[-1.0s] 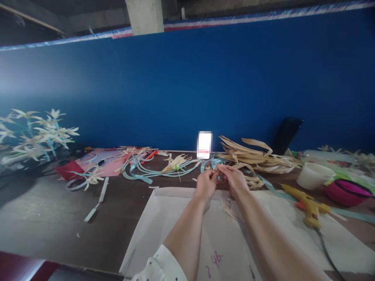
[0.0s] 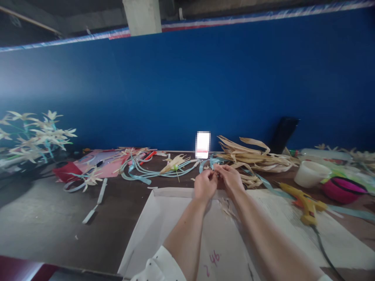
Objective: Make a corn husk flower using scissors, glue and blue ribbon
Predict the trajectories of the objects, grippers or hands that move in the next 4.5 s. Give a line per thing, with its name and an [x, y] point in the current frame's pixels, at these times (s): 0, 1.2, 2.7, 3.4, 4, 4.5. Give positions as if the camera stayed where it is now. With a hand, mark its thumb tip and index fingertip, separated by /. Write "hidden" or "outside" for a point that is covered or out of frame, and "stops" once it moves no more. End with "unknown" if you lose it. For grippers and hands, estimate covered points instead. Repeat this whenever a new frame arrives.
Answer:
right hand: [214, 164]/[217, 169] [215, 163]/[216, 169] [216, 164]/[216, 168] [215, 164]/[213, 167] [220, 160]/[213, 161] [217, 163]/[217, 167]

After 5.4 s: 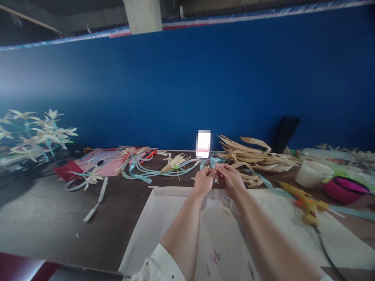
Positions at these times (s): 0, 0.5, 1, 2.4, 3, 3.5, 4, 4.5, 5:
small corn husk flower piece on a thin stem: [216, 173] [217, 172] [217, 173] [211, 170] [208, 169] [206, 169] [204, 171] [203, 173] [202, 174]
black-handled scissors: hidden hidden hidden hidden [233, 187] [233, 185] [229, 176] [230, 180] [230, 187]
left hand: [217, 170]/[217, 176] [216, 169]/[219, 175] [219, 171]/[219, 176] [214, 167]/[213, 170] [210, 167]/[210, 168] [208, 164]/[207, 166] [202, 162]/[200, 163] [200, 161]/[198, 163] [197, 161]/[196, 164]
right hand: [216, 164]/[218, 168] [219, 163]/[220, 166] [217, 164]/[217, 166] [234, 158]/[230, 159] [226, 160]/[225, 161] [240, 186]/[238, 182] [231, 180]/[227, 168] [226, 173]/[223, 171] [225, 185]/[220, 181]

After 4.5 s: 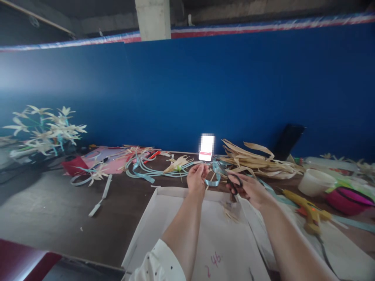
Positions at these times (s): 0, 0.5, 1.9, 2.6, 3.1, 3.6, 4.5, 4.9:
left hand: [203, 164]/[201, 166] [201, 163]/[199, 166] [202, 164]/[199, 167] [209, 165]/[206, 167] [211, 165]/[209, 168] [203, 163]/[199, 166] [209, 165]/[206, 167] [210, 165]/[207, 169]
right hand: [229, 176]/[225, 174] [227, 188]/[222, 184] [231, 181]/[224, 180] [224, 184]/[222, 185] [225, 181]/[222, 180] [221, 186]/[220, 189] [224, 182]/[222, 186] [235, 185]/[241, 183]

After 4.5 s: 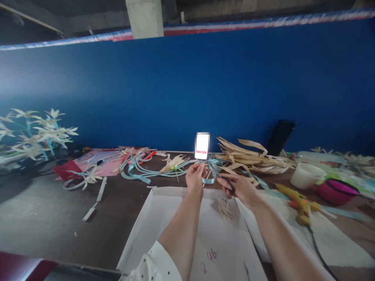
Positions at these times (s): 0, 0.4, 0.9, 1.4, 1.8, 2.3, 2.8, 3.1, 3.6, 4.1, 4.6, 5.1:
small corn husk flower piece on a thin stem: [204, 171] [204, 170] [205, 170] [206, 171] [214, 172] [222, 177] stops
black-handled scissors: [226, 183] [232, 181] [238, 183] [239, 195] [239, 200] [239, 200] [239, 200] [239, 200] [239, 200] [239, 200] [239, 200] hidden
left hand: [204, 163]/[201, 166] [205, 164]/[202, 167] [206, 164]/[203, 167] [207, 165]/[205, 168] [216, 169]/[214, 171] [227, 180]/[224, 182] [228, 179]/[224, 182] [227, 178]/[222, 181] [228, 179]/[224, 182] [229, 180]/[226, 183] [226, 181]/[226, 183] [226, 177]/[224, 181]
right hand: [218, 180]/[217, 183] [230, 181]/[236, 180] [236, 185]/[236, 180] [242, 192]/[237, 188] [230, 170]/[227, 168] [223, 173]/[221, 175] [224, 173]/[222, 175] [227, 171]/[222, 172] [226, 173]/[223, 174] [226, 173]/[228, 178] [226, 173]/[227, 177] [229, 167]/[222, 169]

